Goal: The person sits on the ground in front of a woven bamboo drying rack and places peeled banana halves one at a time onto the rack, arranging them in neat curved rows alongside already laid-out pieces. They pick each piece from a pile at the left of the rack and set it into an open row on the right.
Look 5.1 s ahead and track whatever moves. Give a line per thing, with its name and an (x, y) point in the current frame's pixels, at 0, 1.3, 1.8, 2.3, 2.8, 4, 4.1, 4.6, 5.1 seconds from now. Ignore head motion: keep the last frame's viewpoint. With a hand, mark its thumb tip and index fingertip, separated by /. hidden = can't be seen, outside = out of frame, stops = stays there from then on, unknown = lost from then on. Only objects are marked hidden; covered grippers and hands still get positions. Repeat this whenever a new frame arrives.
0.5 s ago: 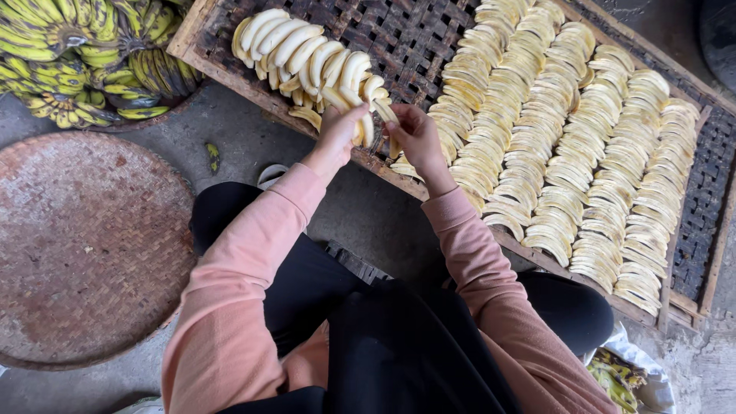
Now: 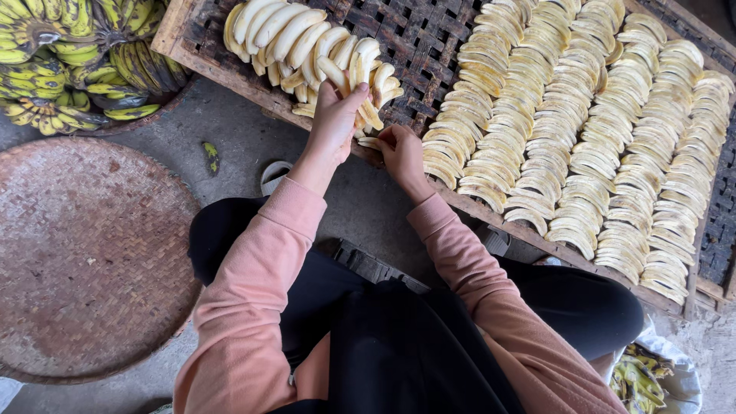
thin curved banana slice: (370, 143) (386, 150) stops
thin curved banana slice: (370, 114) (393, 120) (383, 138) (386, 141) stops
bunch of peeled banana slices: (343, 83) (352, 77) (347, 82) (345, 79) (341, 77) (345, 83) (348, 84) (368, 93) (359, 86)
thin curved banana slice: hidden hidden hidden (384, 75) (413, 29) (389, 124) (388, 125) (398, 130) (398, 130)
yellowish banana slice: hidden hidden hidden hidden (375, 83) (375, 83) (375, 83) (387, 91) (391, 121)
pale banana slice: hidden hidden hidden (391, 80) (398, 38) stops
curved banana half: hidden hidden hidden (397, 86) (406, 47) stops
curved banana half: hidden hidden hidden (379, 81) (389, 53) stops
left hand: (364, 84)/(356, 77) (371, 72)/(370, 78) (347, 73)/(351, 61) (344, 73)/(346, 61) (338, 68)/(341, 56) (342, 75)/(345, 59) (345, 78)/(350, 64) (367, 85)/(371, 74) (359, 78)/(364, 67)
right hand: (377, 141)/(384, 137) (419, 114)/(419, 109) (395, 133)/(399, 125) (363, 112)/(394, 76) (428, 9)/(425, 4) (399, 133)/(403, 123) (401, 134)/(405, 125) (390, 115)/(394, 105) (399, 124)/(397, 120)

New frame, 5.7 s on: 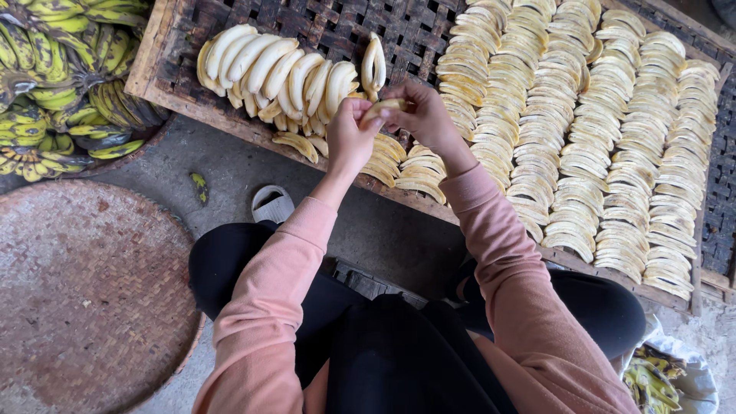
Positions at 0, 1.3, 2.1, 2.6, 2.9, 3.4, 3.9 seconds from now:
bunch of peeled banana slices: (382, 108) (364, 113) (389, 127) stops
pale banana slice: (374, 59) (374, 59) (374, 59) (380, 36) (410, 59) (390, 113) (396, 117)
curved banana half: (381, 67) (381, 67) (381, 67) (381, 67) (381, 67) (381, 67) (398, 61)
left hand: (378, 117)/(369, 108) (350, 81)/(367, 79) (326, 65)/(317, 48) (320, 65)/(318, 52) (321, 74)/(319, 62) (324, 74)/(322, 63) (319, 71)/(316, 60)
right hand: (386, 111)/(384, 98) (388, 137)/(391, 128) (379, 88)/(385, 83) (371, 52)/(378, 44) (405, 41)/(413, 41) (400, 120)/(401, 115) (388, 73)/(372, 67)

